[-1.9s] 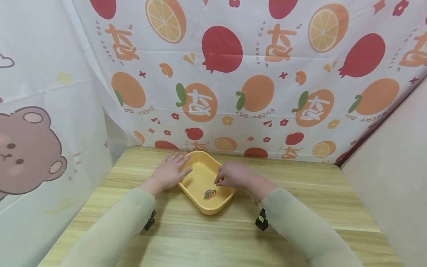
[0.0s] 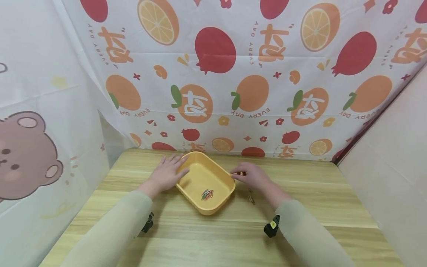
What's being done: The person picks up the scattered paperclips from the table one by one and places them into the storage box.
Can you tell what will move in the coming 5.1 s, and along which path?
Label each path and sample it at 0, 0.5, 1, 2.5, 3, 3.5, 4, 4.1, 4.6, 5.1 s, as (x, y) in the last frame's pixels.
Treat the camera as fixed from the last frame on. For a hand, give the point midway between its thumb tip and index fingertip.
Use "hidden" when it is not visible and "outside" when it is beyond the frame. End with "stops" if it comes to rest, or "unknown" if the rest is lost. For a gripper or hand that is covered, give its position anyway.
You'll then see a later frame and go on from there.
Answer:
blue paperclip: (250, 190) (250, 190) (250, 190) (250, 189) (249, 190) (249, 189) (250, 189) (251, 188) (249, 181) (245, 175)
right hand: (220, 176) (242, 184) (245, 184) (239, 191) (240, 191) (240, 191) (240, 189) (240, 188) (240, 182) (235, 176)

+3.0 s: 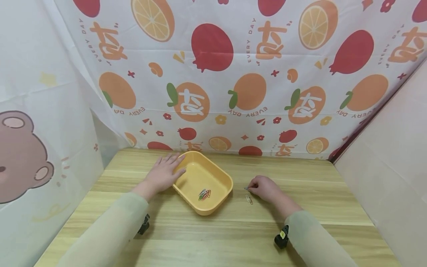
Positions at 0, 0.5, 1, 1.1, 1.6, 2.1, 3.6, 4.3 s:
blue paperclip: (246, 189) (247, 189) (248, 189) (248, 188) (246, 180) (242, 174) (202, 193) hidden
right hand: (237, 191) (237, 191) (237, 189) (237, 188) (237, 182) (232, 176) (193, 195) (193, 189)

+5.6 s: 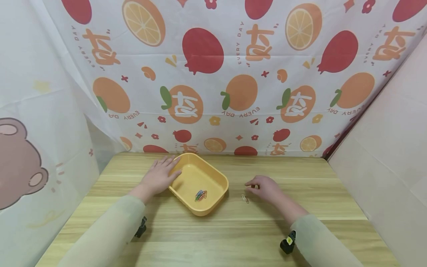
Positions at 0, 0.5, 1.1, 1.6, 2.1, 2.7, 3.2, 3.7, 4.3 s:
right hand: (234, 188) (235, 196) (234, 199) (236, 198) stops

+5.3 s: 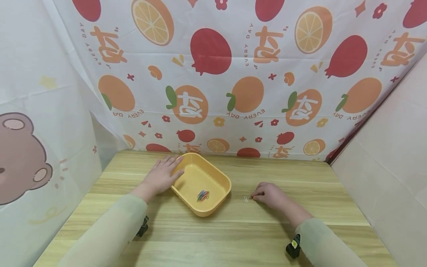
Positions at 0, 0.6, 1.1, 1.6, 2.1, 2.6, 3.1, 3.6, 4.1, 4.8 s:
red paperclip: (250, 198) (247, 190) (242, 182) (230, 175) (214, 180) (202, 193) (202, 194) hidden hidden hidden
right hand: (241, 198) (238, 191) (234, 182) (221, 175) (204, 182) (191, 195) (190, 195) (197, 185) (217, 182) (236, 191)

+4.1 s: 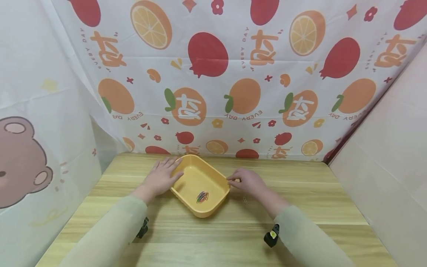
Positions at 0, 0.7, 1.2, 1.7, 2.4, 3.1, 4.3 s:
right hand: (216, 183) (235, 192) (234, 199) (234, 202) (235, 203) stops

